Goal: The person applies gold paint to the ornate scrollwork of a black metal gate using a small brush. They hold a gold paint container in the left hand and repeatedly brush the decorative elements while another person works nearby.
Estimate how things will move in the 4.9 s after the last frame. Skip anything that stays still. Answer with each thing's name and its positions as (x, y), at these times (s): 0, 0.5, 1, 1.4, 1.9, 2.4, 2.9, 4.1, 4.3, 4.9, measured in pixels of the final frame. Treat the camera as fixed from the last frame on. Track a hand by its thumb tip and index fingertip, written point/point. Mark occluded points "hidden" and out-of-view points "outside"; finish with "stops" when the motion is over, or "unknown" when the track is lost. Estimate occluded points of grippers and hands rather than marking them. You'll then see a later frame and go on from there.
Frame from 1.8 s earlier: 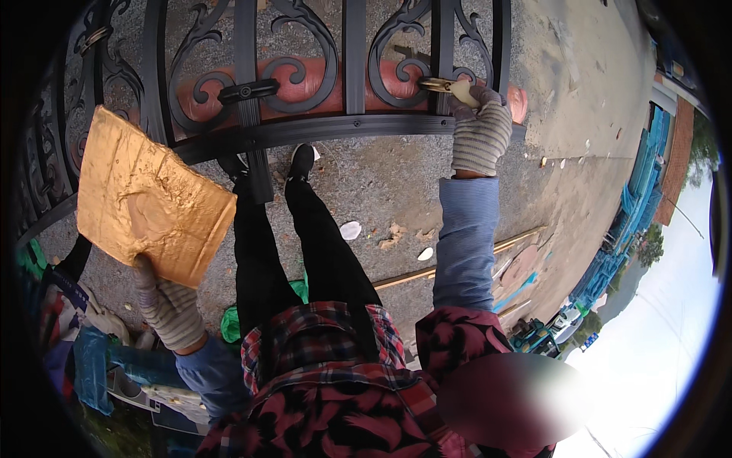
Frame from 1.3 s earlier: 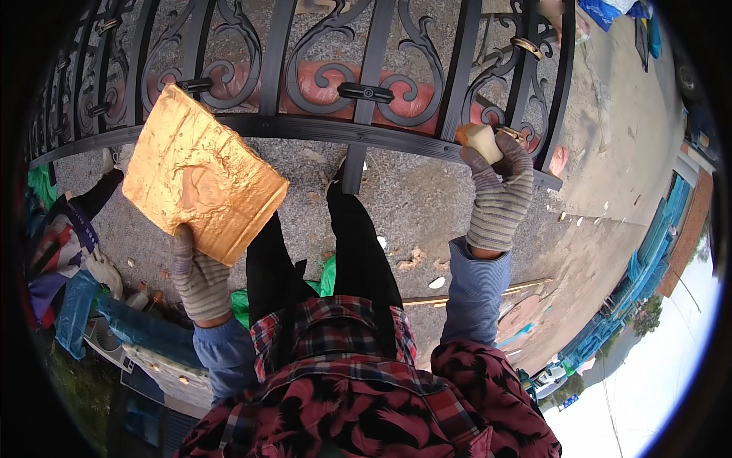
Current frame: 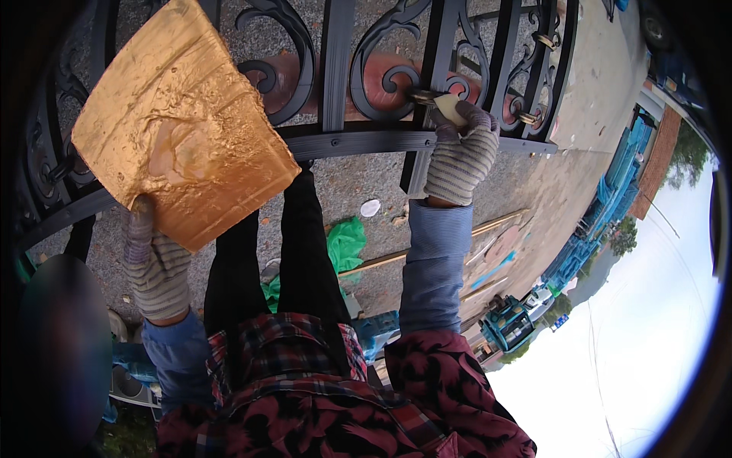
gold-painted cardboard palette: (183, 128) (188, 125) (191, 121) (195, 120) (203, 119) (212, 117) (213, 120) (216, 133) (206, 137) (211, 143)
small cream sponge paint applicator: (450, 110) (448, 107) (453, 110) (459, 110) (444, 105) (453, 104) (453, 109) (409, 101) (445, 110) (478, 126)
left hand: (139, 208)/(154, 166) (142, 207)/(159, 165) (143, 203)/(155, 164) (145, 206)/(161, 165) (150, 203)/(165, 161) (152, 199)/(171, 157) (157, 207)/(175, 166) (164, 213)/(179, 173) (160, 218)/(174, 179) (166, 222)/(180, 182)
right hand: (439, 119)/(459, 105) (430, 112)/(453, 101) (437, 116)/(459, 108) (445, 116)/(465, 107) (433, 115)/(453, 103) (442, 112)/(462, 102) (438, 116)/(460, 106) (396, 107)/(423, 95) (431, 113)/(454, 106) (465, 132)/(485, 125)

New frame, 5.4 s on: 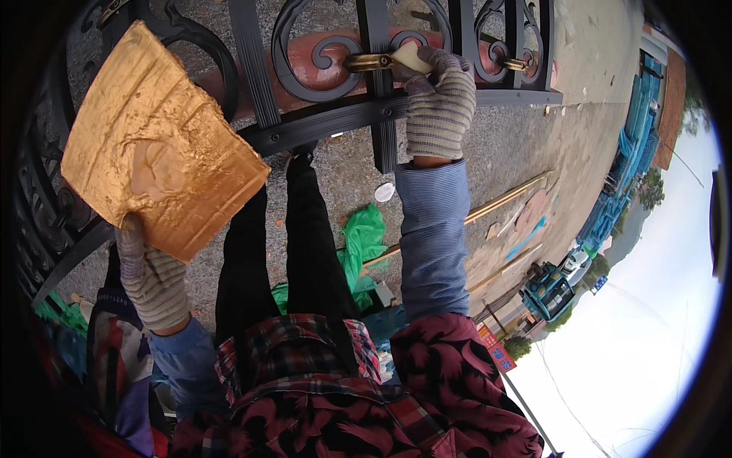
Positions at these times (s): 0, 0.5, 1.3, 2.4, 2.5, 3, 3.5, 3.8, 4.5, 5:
gold-painted cardboard palette: (160, 145) (170, 136) (159, 144) (177, 127) (182, 121) (190, 123) (188, 129) (182, 133) (188, 138) (189, 145)
small cream sponge paint applicator: (409, 58) (411, 65) (457, 82) outside outside (415, 8) (413, 3) (402, 9) (418, 7) (392, 11)
left hand: (123, 229)/(140, 189) (131, 217)/(146, 178) (127, 227)/(136, 182) (154, 221)/(162, 181) (157, 218)/(164, 178) (167, 214)/(172, 176) (168, 218)/(174, 181) (159, 222)/(164, 182) (166, 224)/(172, 187) (171, 229)/(176, 193)
right hand: (405, 71)/(423, 53) (407, 76)/(424, 58) (444, 92)/(476, 75) outside outside (421, 21)/outside (417, 18)/(426, 0) (396, 24)/(409, 3) (416, 21)/(429, 4) (389, 26)/(401, 6)

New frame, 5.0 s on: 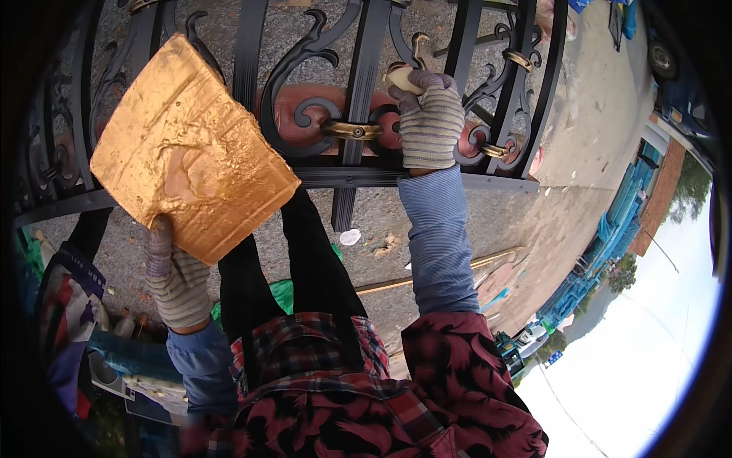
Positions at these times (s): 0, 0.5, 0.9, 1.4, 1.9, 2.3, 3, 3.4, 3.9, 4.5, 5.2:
gold-painted cardboard palette: (191, 152) (191, 151) (196, 150) (203, 149) (228, 138) (228, 138) (208, 131) (202, 135) (204, 134) (196, 142) (121, 151)
small cream sponge paint applicator: (403, 78) (453, 86) (427, 97) (432, 86) (425, 100) (439, 82) (418, 51) (415, 53) (424, 91) (228, 182) (289, 47)
right hand: (395, 92)/(411, 76) (441, 93)/(460, 84) (423, 102)/(438, 92) (427, 97)/(445, 86) (419, 108)/(433, 95) (437, 86)/(440, 65) (431, 57)/(421, 36) (429, 58)/(421, 37) (422, 104)/(432, 85) (243, 201)/(235, 165) (299, 64)/(297, 33)

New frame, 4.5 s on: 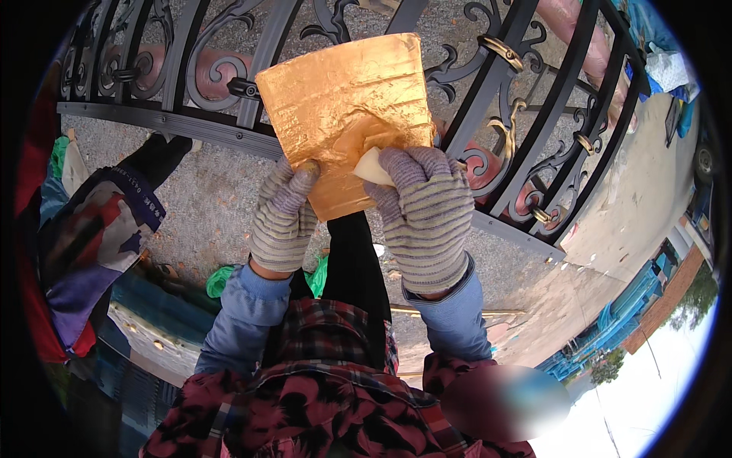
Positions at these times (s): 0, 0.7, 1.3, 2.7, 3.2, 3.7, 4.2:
gold-painted cardboard palette: (348, 119) (255, 88) (243, 90) (234, 97) (238, 91) (249, 75) (240, 74)
small cream sponge paint applicator: (375, 167) (438, 77) (430, 80) (448, 66) (427, 95) stops
left hand: (307, 170)/(319, 143) (205, 139)/(220, 111) (189, 138)/(207, 114) (183, 144)/(202, 122) (181, 136)/(202, 113) (181, 116)/(206, 95) (174, 115)/(199, 92)
right hand: (378, 187)/(393, 157) (441, 95)/(449, 70) (428, 93)/(441, 72) (453, 73)/(457, 51) (415, 106)/(435, 89) (417, 108)/(436, 101) (416, 102)/(433, 94)

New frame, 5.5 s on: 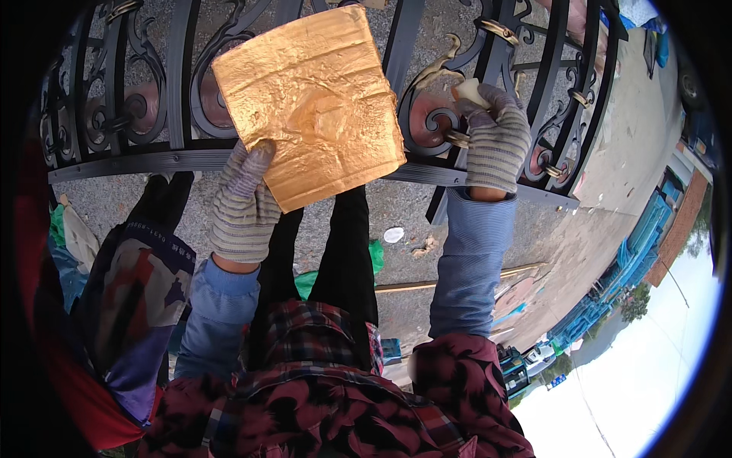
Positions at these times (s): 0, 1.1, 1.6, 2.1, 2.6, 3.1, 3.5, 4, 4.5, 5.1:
gold-painted cardboard palette: (311, 108) (456, 126) (445, 130) (435, 137) (429, 135) (434, 133) (427, 132) stops
small cream sponge paint applicator: (470, 93) (569, 138) (535, 130) (549, 134) (562, 97) (558, 146) (541, 142) (550, 139) (532, 139) (554, 128)
left hand: (263, 147)/(275, 121) (442, 175)/(416, 140) (433, 177)/(412, 149) (423, 182)/(400, 155) (417, 183)/(397, 157) (422, 179)/(399, 151) (415, 178)/(393, 150) (403, 176)/(385, 151) (413, 177)/(389, 151) (411, 181)/(388, 154)
right hand: (463, 108)/(473, 89) (565, 148)/(577, 135) (537, 142)/(541, 125) (554, 145)/(555, 128) (564, 105)/(565, 90) (553, 150)/(563, 145) (535, 148)/(544, 142) (544, 146)/(554, 140) (534, 148)/(540, 134) (552, 137)/(558, 124)

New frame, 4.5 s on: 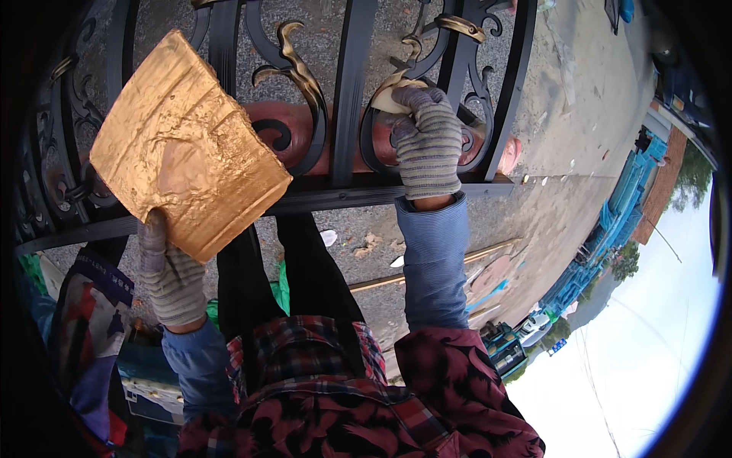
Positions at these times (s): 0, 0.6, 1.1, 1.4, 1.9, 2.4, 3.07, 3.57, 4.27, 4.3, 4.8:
gold-painted cardboard palette: (186, 150) (185, 152) (184, 150) (186, 149) (192, 149) (263, 144) (270, 112) (287, 101) (273, 104) (274, 104) (267, 109)
small cream sponge paint applicator: (389, 101) (421, 74) (402, 52) (422, 24) (420, 48) (334, 168) (488, 142) (481, 98) (466, 94) (459, 90) (482, 106)
left hand: (151, 219)/(159, 185) (151, 224)/(158, 188) (148, 223)/(159, 186) (151, 221)/(162, 184) (154, 223)/(163, 184) (228, 213)/(232, 169) (216, 192)/(217, 149) (234, 164)/(235, 136) (226, 167)/(227, 137) (225, 168)/(226, 137) (220, 172)/(219, 142)
right hand: (397, 113)/(400, 89) (423, 89)/(427, 66) (424, 60)/(411, 38) (432, 43)/(429, 22) (428, 65)/(435, 44) (332, 195)/(354, 151) (475, 160)/(500, 145) (481, 114)/(485, 96) (460, 106)/(473, 93) (461, 105)/(474, 93) (470, 110)/(485, 101)

